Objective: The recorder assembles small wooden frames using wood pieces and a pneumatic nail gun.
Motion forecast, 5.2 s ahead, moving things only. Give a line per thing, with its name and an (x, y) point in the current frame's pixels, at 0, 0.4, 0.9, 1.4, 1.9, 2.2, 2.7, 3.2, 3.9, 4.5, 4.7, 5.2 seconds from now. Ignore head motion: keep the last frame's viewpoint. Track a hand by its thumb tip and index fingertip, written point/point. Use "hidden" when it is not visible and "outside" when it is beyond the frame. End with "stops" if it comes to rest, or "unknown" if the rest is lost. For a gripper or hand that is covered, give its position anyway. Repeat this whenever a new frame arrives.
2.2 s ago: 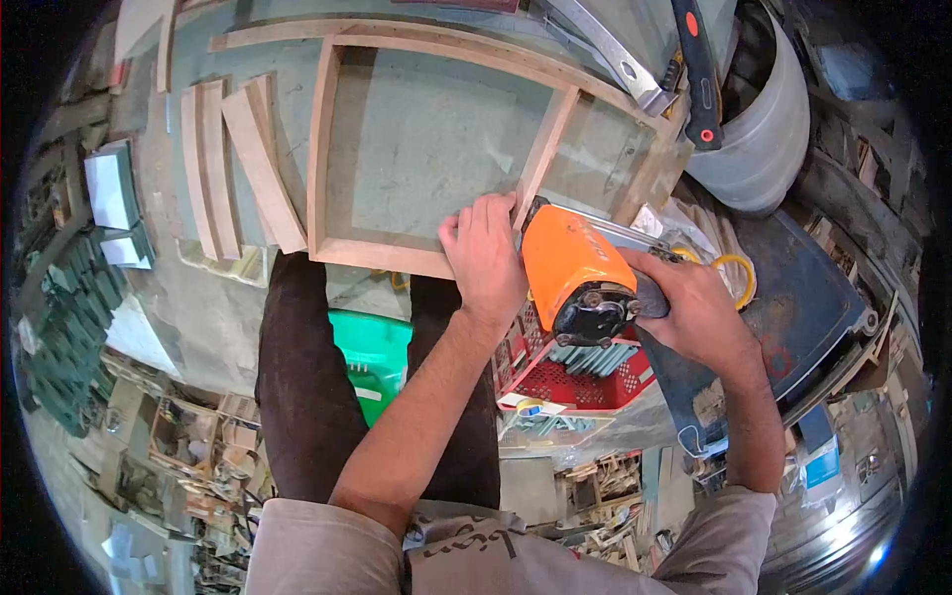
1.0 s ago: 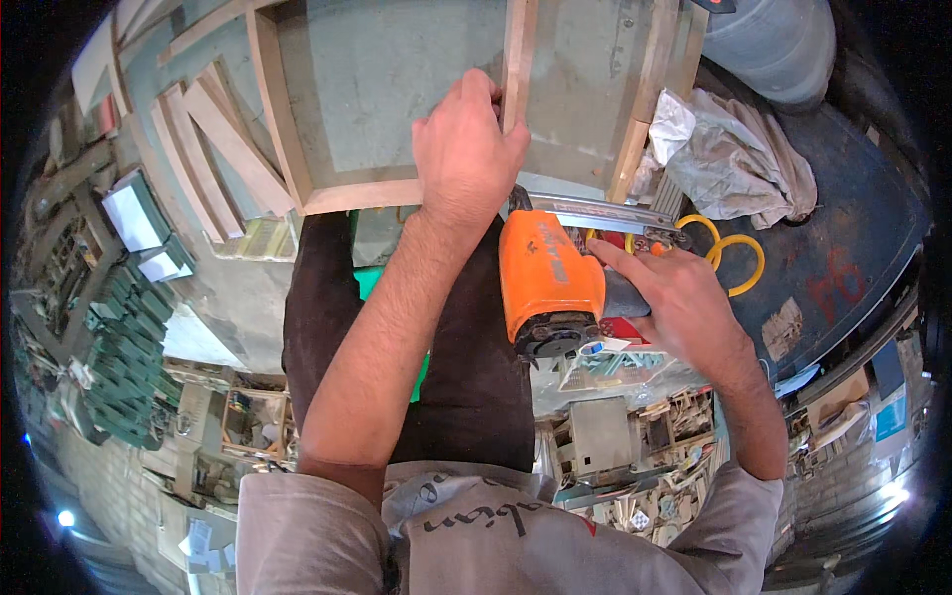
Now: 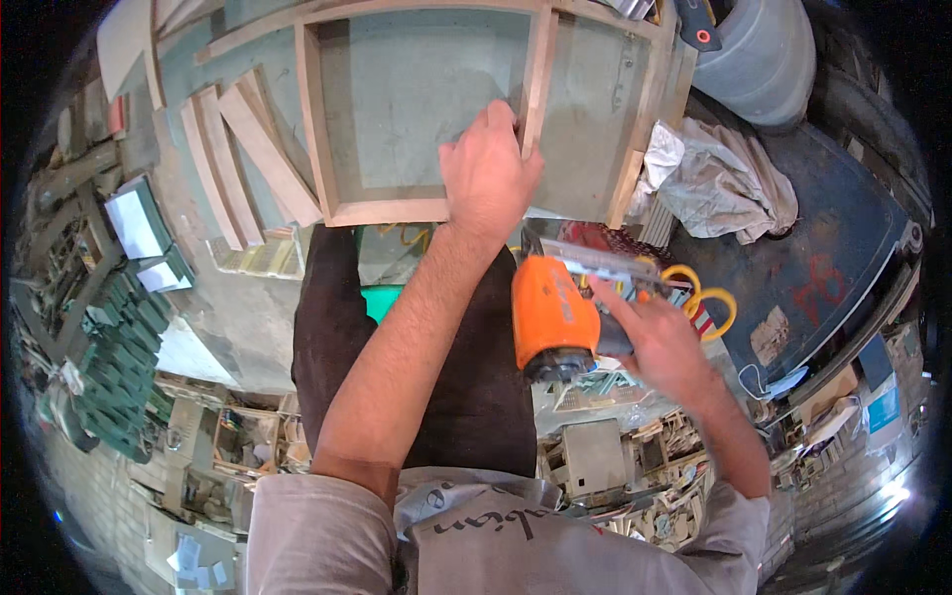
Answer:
orange pneumatic nail gun: (562, 312) (553, 352) (558, 342) (544, 323) (534, 339) (593, 337) (611, 282) (639, 291) hidden hidden hidden hidden
left hand: (528, 150)/(505, 128) (330, 84)/(283, 66) (314, 95)/(299, 82) (312, 93)/(297, 76) (404, 20)/(406, 2) (398, 9)/outside (377, 5)/outside (452, 31)/outside (240, 306)/(234, 302) (273, 363)/(274, 359) (285, 353)/(287, 347) (250, 331)/(252, 332)
right hand: (620, 348)/(593, 279) (566, 400)/(579, 336) (561, 392)/(582, 333) (537, 368)/(555, 349) (506, 364)/(516, 367) (561, 350)/(570, 352) (583, 284)/(602, 295) (594, 293)/(619, 292) (506, 8)/outside (566, 25)/(582, 3) (531, 59)/(545, 38) (455, 182)/(464, 168)

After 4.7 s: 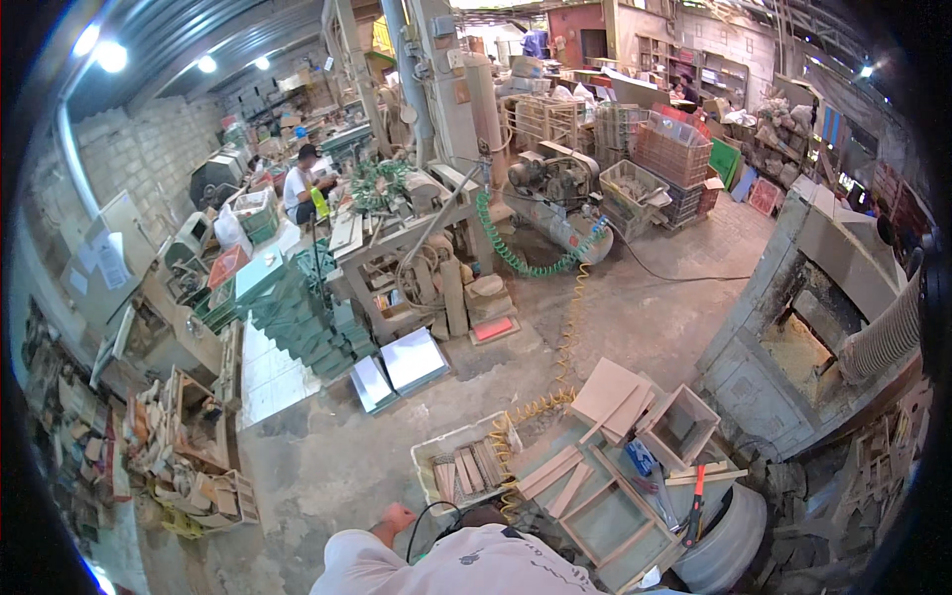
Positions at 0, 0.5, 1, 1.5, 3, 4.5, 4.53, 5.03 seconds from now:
assembled wooden frame: (607, 522) (607, 522) (607, 522) (607, 522) (594, 522) (613, 395) (610, 394) (606, 400)
thin wooden strip: (610, 412) (610, 412) (610, 412) (610, 412) (610, 412) (472, 431) (467, 436) (474, 454)
left hand: (413, 516)/(411, 515) (422, 490)/(413, 489) (434, 548)/(435, 547) (445, 559)/(449, 557) outside (450, 455)/(449, 456) (447, 459)/(446, 461) (443, 469)/(438, 463)
right hand: (631, 535)/(640, 532) (568, 555)/(571, 555) (573, 589)/(574, 591) (588, 567)/(587, 568) (589, 573)/(592, 574) (626, 445)/(633, 451) (626, 441)/(633, 447) (629, 429)/(637, 436)

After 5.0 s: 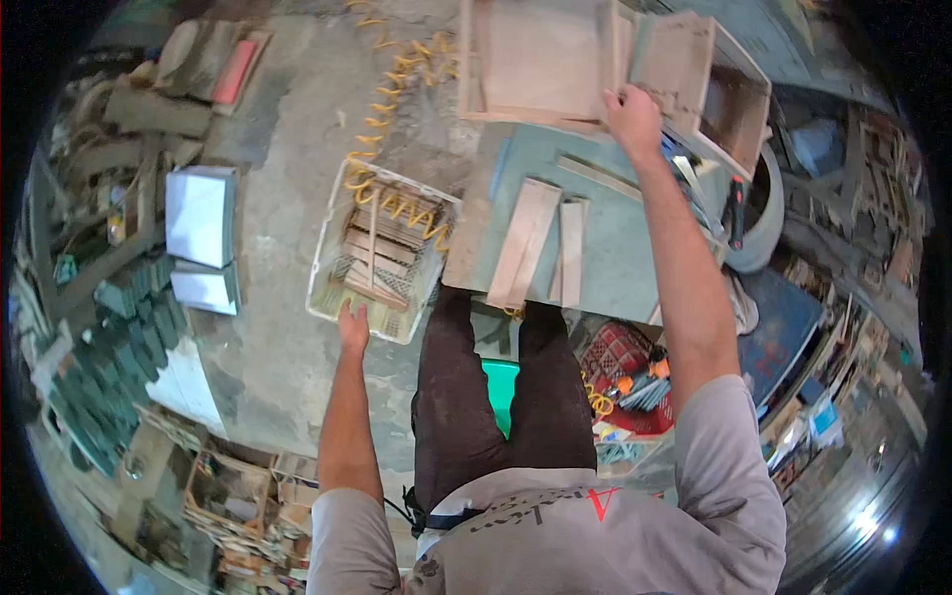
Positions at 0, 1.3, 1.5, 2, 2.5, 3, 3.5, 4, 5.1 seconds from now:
assembled wooden frame: (538, 59) (561, 65) stops
long wooden slat: (518, 241) (544, 261) (583, 265) (648, 234) (660, 211) (671, 221) hidden hidden (669, 222)
short wooden slat: (571, 253) (589, 293) (609, 303) (696, 292) (708, 300) (707, 332) (716, 315) (705, 313) (680, 288)
left hand: (364, 303)/(350, 296) (534, 291)/(519, 263) (565, 292)/(556, 265) (638, 239)/(646, 226) (655, 216)/(671, 210) (664, 222)/(690, 215) (449, 440)/(429, 420) (430, 422)/(434, 416) (420, 407)/(414, 407)
right hand: (602, 93)/(618, 99) (583, 318)/(592, 291) (599, 323)/(606, 296) (671, 304)/(676, 285) (694, 317)/(698, 285) (705, 323)/(699, 304) (716, 304)/(711, 280) (707, 304)/(700, 283) (667, 288)/(668, 274)

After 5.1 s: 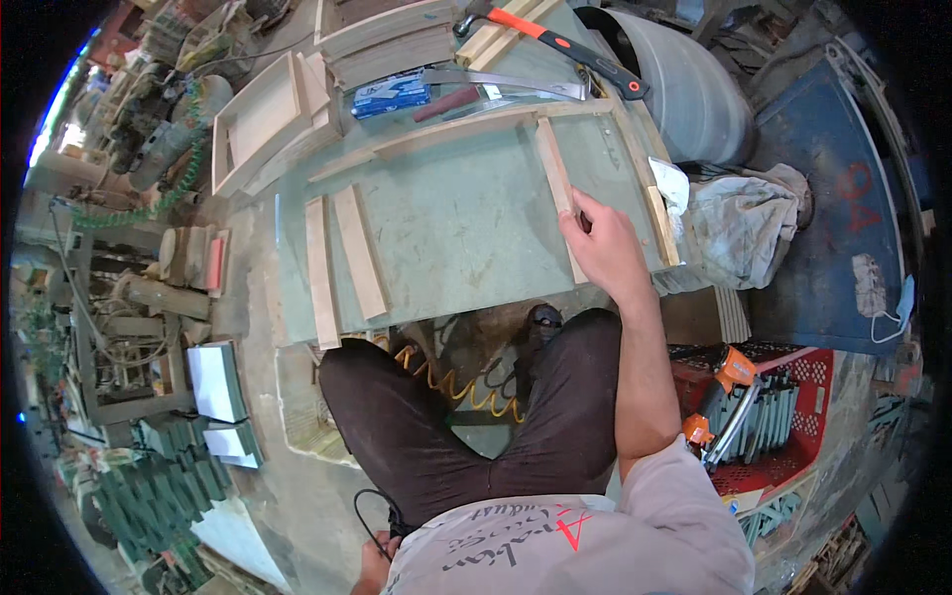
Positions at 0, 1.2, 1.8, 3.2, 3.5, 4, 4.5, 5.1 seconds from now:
short wooden slat: (359, 253) (359, 253) (359, 253) (359, 253) (359, 253) (359, 253) (401, 228) (404, 218)
left hand: (396, 541)/(392, 541) (517, 125)/(525, 106) (517, 118)/(527, 103) (525, 129)/(538, 111) (502, 127)/(502, 87) (376, 226)/(341, 210) (398, 209)/(391, 185) (344, 217)/(336, 208)
right hand: (566, 213)/(568, 202) (558, 196)/(565, 176) (560, 193)/(567, 186) (567, 188)/(588, 187) (562, 198)/(586, 169) (552, 194)/(572, 160) (391, 261)/(407, 214) (403, 237)/(413, 198)

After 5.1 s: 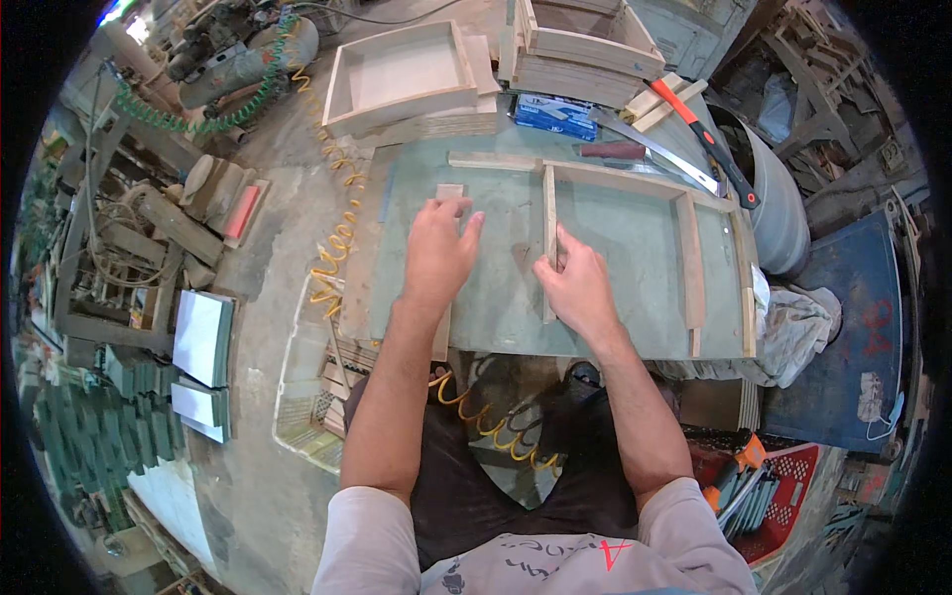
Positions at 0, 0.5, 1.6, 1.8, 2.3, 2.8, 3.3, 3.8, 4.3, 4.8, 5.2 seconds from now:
long wooden slat: (443, 271) (443, 271) (443, 271) (443, 271) (443, 271) (443, 271) (443, 271) (449, 269) (449, 301) (610, 378) (616, 345)
left hand: (476, 216)/(464, 202) (465, 212)/(448, 198) (449, 217)/(419, 198) (460, 213)/(430, 193) (546, 186)/(529, 168) (552, 186)/(541, 161) (546, 186)/(539, 166) (502, 164)/(485, 154) (465, 308)/(462, 260) (548, 417)/(563, 376) (529, 342)/(526, 326)
right hand: (542, 261)/(552, 225) (545, 259)/(551, 221) (540, 258)/(549, 224) (542, 257)/(546, 220) (542, 256)/(546, 221) (535, 256)/(544, 222) (533, 256)/(544, 231) (545, 227)/(563, 221) (628, 277)/(645, 232) (691, 363)/(696, 338) (703, 346)/(702, 344)

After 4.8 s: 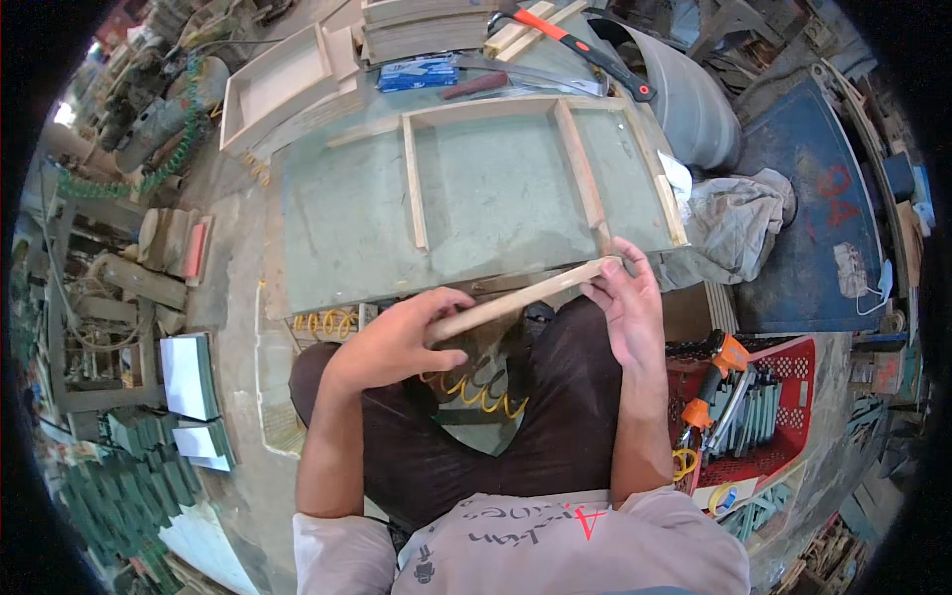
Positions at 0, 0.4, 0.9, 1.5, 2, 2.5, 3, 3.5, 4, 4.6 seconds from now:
long wooden slat: (518, 299) (514, 265) (513, 242) (512, 240) (512, 240) (513, 244) (504, 257) (348, 182) (282, 215) (254, 161)
left hand: (458, 350)/(466, 306) (428, 283)/(422, 269) (423, 261)/(422, 252) (418, 264)/(415, 251) (417, 263)/(414, 253) (420, 265)/(416, 254) (413, 283)/(405, 266) (300, 270)/(292, 257) (289, 285)/(293, 281) (244, 205)/(239, 200)
right hand: (604, 265)/(610, 241) (618, 246)/(621, 245) (607, 238)/(609, 232) (602, 237)/(604, 231) (600, 237)/(604, 233) (605, 240)/(607, 235) (609, 249)/(617, 240) (495, 149)/(504, 107) (355, 120)/(359, 97) (359, 96)/(366, 82)

